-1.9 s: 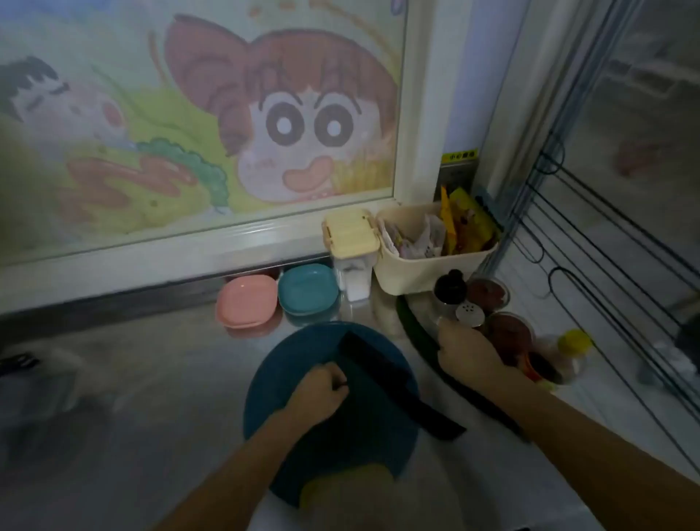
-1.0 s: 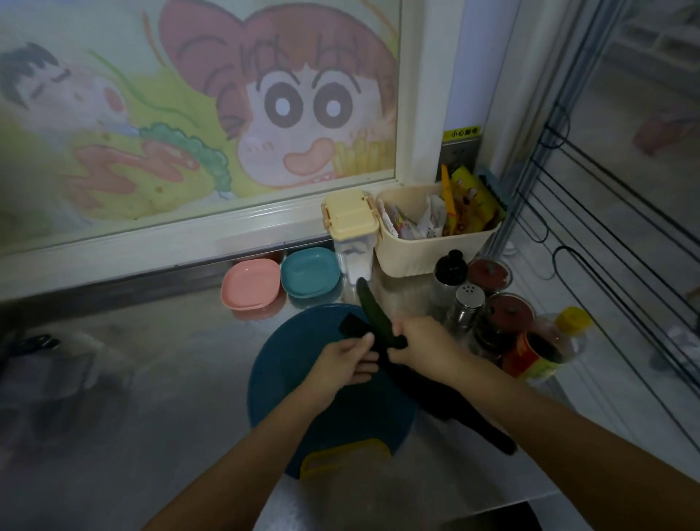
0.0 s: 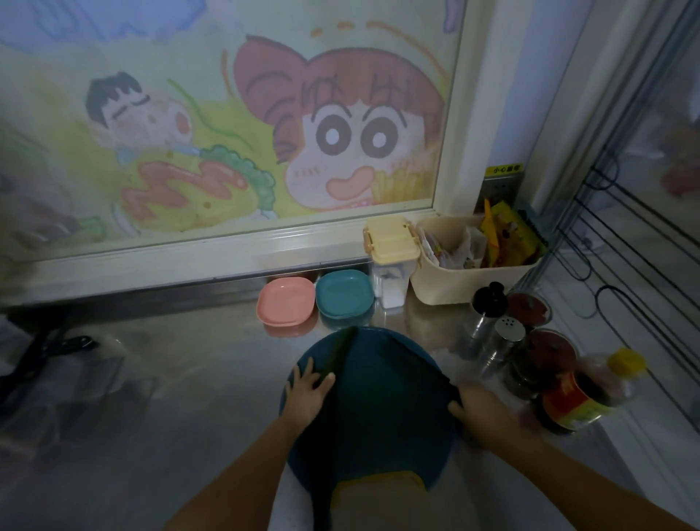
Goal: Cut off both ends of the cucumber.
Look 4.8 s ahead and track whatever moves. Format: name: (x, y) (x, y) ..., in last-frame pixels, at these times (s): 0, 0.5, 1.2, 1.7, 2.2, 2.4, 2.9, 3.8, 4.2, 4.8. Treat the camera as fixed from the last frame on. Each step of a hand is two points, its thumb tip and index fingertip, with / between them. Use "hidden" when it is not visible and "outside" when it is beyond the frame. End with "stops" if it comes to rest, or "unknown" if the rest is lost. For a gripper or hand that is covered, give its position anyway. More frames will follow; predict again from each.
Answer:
long green cucumber: (325, 422) (336, 456) (366, 409) (372, 441) (367, 444) (368, 444) (371, 444) (362, 444) (383, 420) (388, 426)
black kitchen knife: (440, 378) (442, 373) (471, 398) (460, 394) (467, 418) (462, 428) (460, 429) (501, 421) (495, 433) (470, 479)
round teal cutting board: (370, 414) (389, 460) (397, 473) stops
left hand: (331, 374)/(324, 368) (353, 415)/(346, 411) (356, 366)/(358, 377) (354, 432)/(354, 466) (428, 433)/(426, 409) (428, 432)/(425, 408) (429, 434)/(430, 412) (431, 440)/(428, 413) (440, 451)/(439, 435) (437, 455)/(367, 399)
right hand: (449, 403)/(449, 400) (450, 397)/(459, 410) (476, 425)/(479, 442) (460, 429)/(465, 426) (472, 448)/(481, 473) (482, 455)/(475, 480) (469, 455)/(477, 486) (511, 441)/(506, 469) (506, 449)/(500, 457) (487, 502)/(496, 506)

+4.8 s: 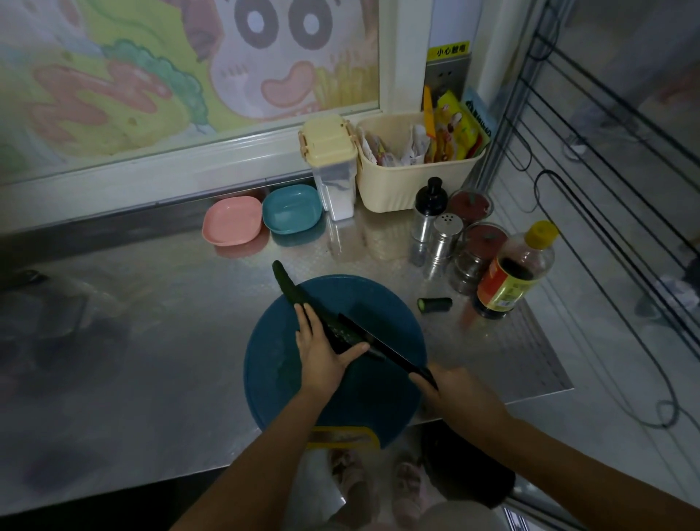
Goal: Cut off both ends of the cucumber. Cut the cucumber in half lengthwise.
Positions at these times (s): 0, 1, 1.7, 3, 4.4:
long green cucumber: (325, 322) (327, 324) (327, 319) (326, 320) (335, 352)
left hand: (369, 342)/(306, 301) (371, 348)/(307, 300) (371, 341)/(306, 297) (370, 344)/(305, 298) (323, 341)/(321, 349)

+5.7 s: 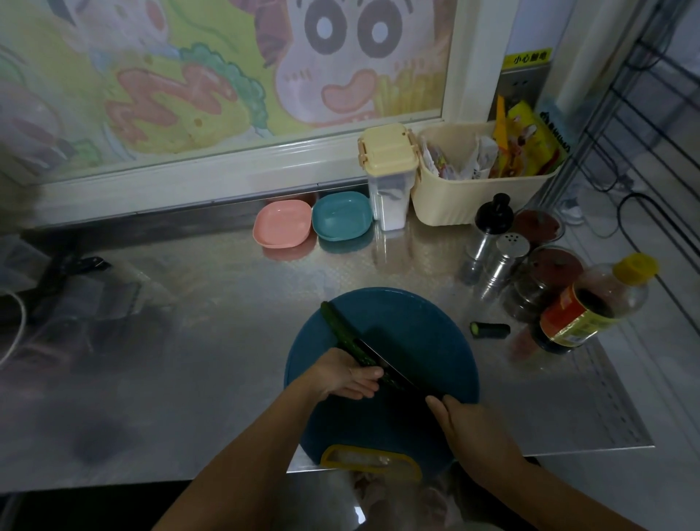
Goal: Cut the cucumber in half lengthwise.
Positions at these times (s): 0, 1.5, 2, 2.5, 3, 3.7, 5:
long green cucumber: (372, 361) (379, 371) (379, 369) (380, 368) (388, 368) (373, 368) (365, 373)
black kitchen knife: (410, 383) (397, 378) (396, 382) (404, 387) (442, 423) (401, 379) (354, 360)
left hand: (384, 369)/(378, 376) (360, 359)/(350, 321) (360, 361)/(349, 321) (353, 353)/(348, 318) (334, 353)/(334, 319) (329, 348)/(319, 350) (343, 364)/(341, 375)
right hand: (429, 402)/(438, 414) (417, 402)/(425, 410) (405, 394)/(424, 408) (433, 403)/(428, 386) (473, 446)/(462, 434) (411, 392)/(425, 382) (367, 357)/(381, 391)

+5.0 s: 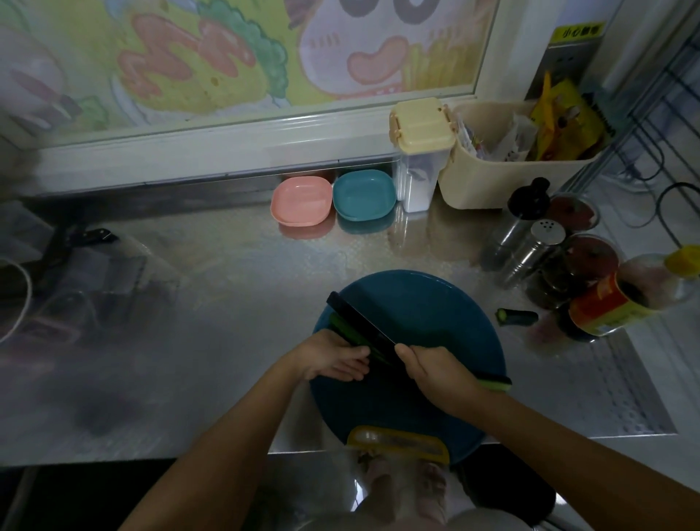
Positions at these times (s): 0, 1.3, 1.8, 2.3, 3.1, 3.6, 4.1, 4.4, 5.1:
long green cucumber: (394, 357) (370, 350) (363, 342) (365, 347) (360, 342) (385, 354) (392, 358) (403, 364) (397, 354)
black kitchen knife: (385, 345) (367, 338) (361, 334) (364, 333) (363, 337) (387, 348) (389, 350) (397, 347) (388, 362)
left hand: (373, 348)/(368, 359) (362, 340)/(357, 351) (364, 339)/(358, 351) (363, 338)/(358, 348) (362, 336)/(357, 345) (365, 339)/(362, 345) (373, 342)/(362, 354) (375, 341)/(368, 356) (373, 352)/(363, 361)
right hand: (400, 342)/(412, 376) (381, 333)/(385, 351) (379, 333)/(380, 344) (380, 328)/(375, 334) (379, 345)/(384, 341) (409, 352)/(392, 331) (407, 353)/(400, 336) (396, 338)/(433, 371) (398, 371)/(412, 364)

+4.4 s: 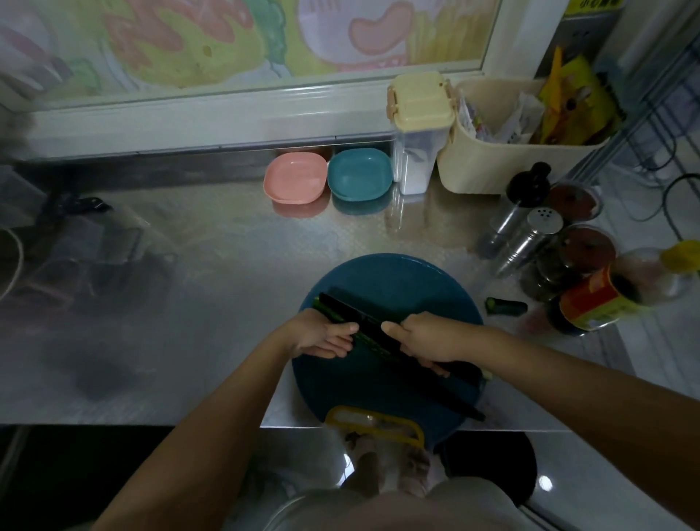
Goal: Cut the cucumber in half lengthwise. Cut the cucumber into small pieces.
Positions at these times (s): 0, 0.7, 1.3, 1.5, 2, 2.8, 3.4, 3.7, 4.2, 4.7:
long green cucumber: (383, 348) (378, 339) (365, 342) (376, 310) (376, 310) (376, 310) (425, 295) (423, 298) (392, 309) (365, 318)
black kitchen knife: (378, 332) (371, 345) (353, 328) (369, 317) (394, 308) (470, 305) (489, 296) (492, 296) (494, 309) (477, 317)
long cucumber half: hidden hidden hidden (390, 376) (388, 362) (399, 354) stops
left hand: (359, 324)/(352, 339) (355, 335)/(347, 344) (356, 339)/(354, 340) (352, 346)/(354, 347) (348, 331)/(348, 340) (397, 354)/(401, 330) (419, 297)/(420, 277) (411, 307)/(418, 287) (399, 320)/(406, 285) (426, 311)/(454, 285)
right hand: (379, 322)/(414, 358) (380, 355)/(396, 349) (364, 326)/(373, 329) (374, 313)/(397, 342) (403, 304)/(428, 339) (474, 310)/(494, 341) (498, 304)/(500, 333) (499, 306)/(502, 337) (500, 319)/(502, 352) (484, 329)/(487, 348)

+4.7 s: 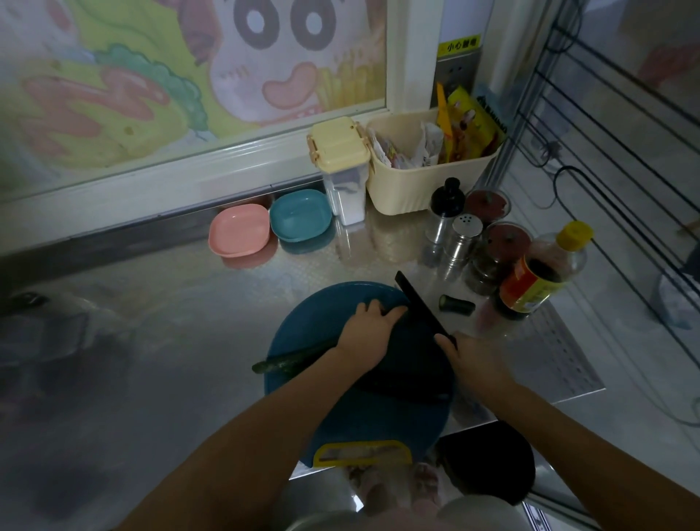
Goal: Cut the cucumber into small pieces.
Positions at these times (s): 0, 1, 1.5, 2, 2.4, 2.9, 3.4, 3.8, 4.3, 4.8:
long green cucumber: (328, 350) (329, 375) stops
black kitchen knife: (432, 323) (413, 317) (418, 318) (417, 318) (415, 319) (417, 320) (417, 320) (411, 323) (413, 318) (416, 320)
left hand: (386, 328)/(405, 298) (387, 329)/(393, 312) stops
right hand: (440, 333)/(448, 350) (420, 316)/(428, 347) (427, 316)/(434, 350) (427, 316)/(438, 355) (424, 319)/(435, 353) (427, 323)/(438, 358) (427, 320)/(440, 359) (420, 320)/(425, 349) (425, 318)/(436, 355) (427, 317)/(437, 356)

